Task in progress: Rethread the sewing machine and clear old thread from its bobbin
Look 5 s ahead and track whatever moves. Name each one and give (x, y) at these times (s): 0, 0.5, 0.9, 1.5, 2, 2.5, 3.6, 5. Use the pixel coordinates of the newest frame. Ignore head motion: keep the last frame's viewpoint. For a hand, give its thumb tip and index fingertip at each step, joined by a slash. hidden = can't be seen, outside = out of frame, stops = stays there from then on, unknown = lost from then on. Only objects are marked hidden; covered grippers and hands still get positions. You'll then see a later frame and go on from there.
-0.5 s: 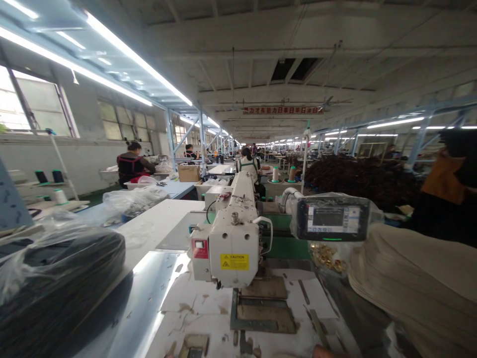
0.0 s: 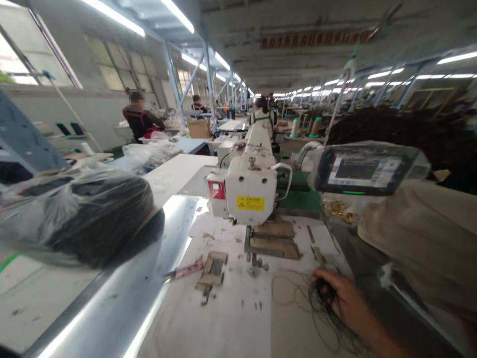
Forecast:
tangled black thread bundle: (323, 296) (333, 306) (307, 353) (322, 329) (322, 318) (326, 318) (277, 309) (326, 308)
metal bobbin case: hidden outside (253, 327) (294, 290) (274, 281) (251, 284) (236, 285) (218, 270)
metal bobbin with black thread: hidden hidden hidden hidden (303, 285) hidden (259, 279) (264, 275)
right hand: (322, 296)/(311, 291) (330, 286)/(318, 275) (291, 326)/(272, 304) (321, 307)/(296, 288) (320, 290)/(303, 278) (310, 280)/(302, 268) (265, 297)/(257, 278) (322, 286)/(311, 275)

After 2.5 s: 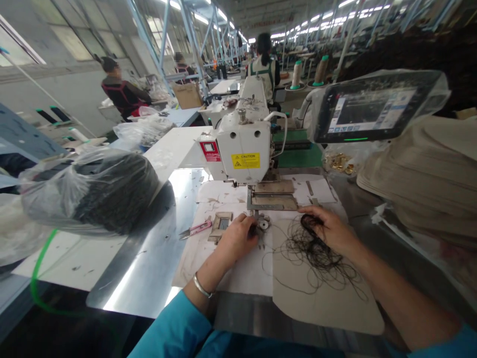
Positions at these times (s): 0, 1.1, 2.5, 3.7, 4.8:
tangled black thread bundle: (317, 247) (274, 243) (317, 239) (268, 265) (326, 238)
metal bobbin case: (253, 230) (238, 230) (223, 221) stops
metal bobbin with black thread: hidden (259, 225) (262, 220) (259, 230) (197, 232)
left hand: (254, 236)/(258, 226) (251, 233)/(250, 224) (265, 222)/(260, 218) (256, 235)/(251, 225) (203, 233)/(193, 227)
right hand: (305, 222)/(298, 214) (265, 237)/(257, 225) (315, 225)/(307, 217) (263, 236)/(256, 232) (336, 205)/(337, 207)

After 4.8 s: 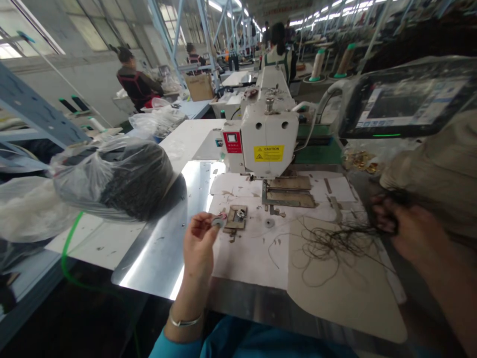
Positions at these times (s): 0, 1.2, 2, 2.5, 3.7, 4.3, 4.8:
tangled black thread bundle: (350, 237) (332, 240) stops
metal bobbin with black thread: (218, 221) (301, 233) (262, 226) (233, 218) (268, 226) (160, 226) (199, 219)
left hand: (224, 222)/(214, 216) (290, 239)/(286, 227) (265, 230)/(258, 220) (240, 222)/(231, 213) (267, 231)/(261, 222) (181, 228)/(168, 220) (210, 220)/(199, 216)
right hand: (364, 203)/(363, 206) (309, 249)/(303, 241) (373, 200)/(371, 194) (376, 195)/(377, 197) (367, 205)/(365, 195) (416, 196)/(423, 202) (384, 199)/(387, 207)

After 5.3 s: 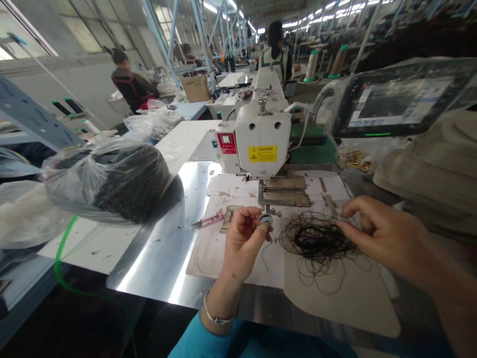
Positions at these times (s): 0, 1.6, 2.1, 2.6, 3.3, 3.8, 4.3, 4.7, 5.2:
metal bobbin with black thread: (266, 221) (315, 232) (323, 236) (331, 239) (344, 245) (344, 246) (351, 247) (338, 250) (340, 249)
loose black thread strand: hidden hidden hidden hidden (282, 251) (277, 249) (270, 237) (313, 253) (300, 247)
left hand: (269, 224)/(260, 215) (322, 243)/(330, 255) unknown

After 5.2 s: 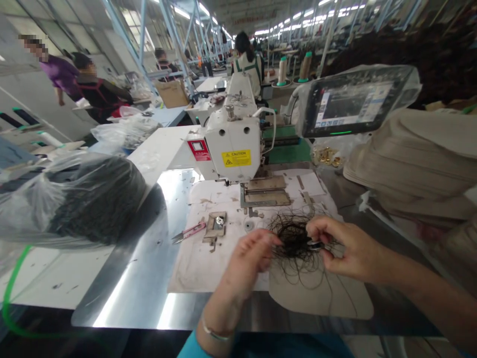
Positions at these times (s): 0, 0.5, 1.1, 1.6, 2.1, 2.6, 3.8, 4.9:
metal bobbin with black thread: (315, 245) (315, 246) (337, 241) (344, 242) (356, 237) (358, 234) (343, 245) (343, 243)
loose black thread strand: (276, 249) (272, 248) (246, 243) (244, 250) (248, 249) (262, 251) (252, 271) (251, 268)
left hand: (265, 234)/(268, 243) (263, 235)/(268, 244) (190, 217)/(190, 220) (194, 215)/(196, 217) (195, 208)/(197, 208) (222, 211)/(226, 217) (251, 226)/(248, 210) (236, 224)/(237, 218)
right hand: (327, 250)/(314, 240) (327, 252)/(313, 241) (348, 248)/(334, 236) (355, 251)/(342, 238) (373, 246)/(355, 232) (375, 246)/(358, 231) (354, 251)/(343, 238) (356, 250)/(344, 237)

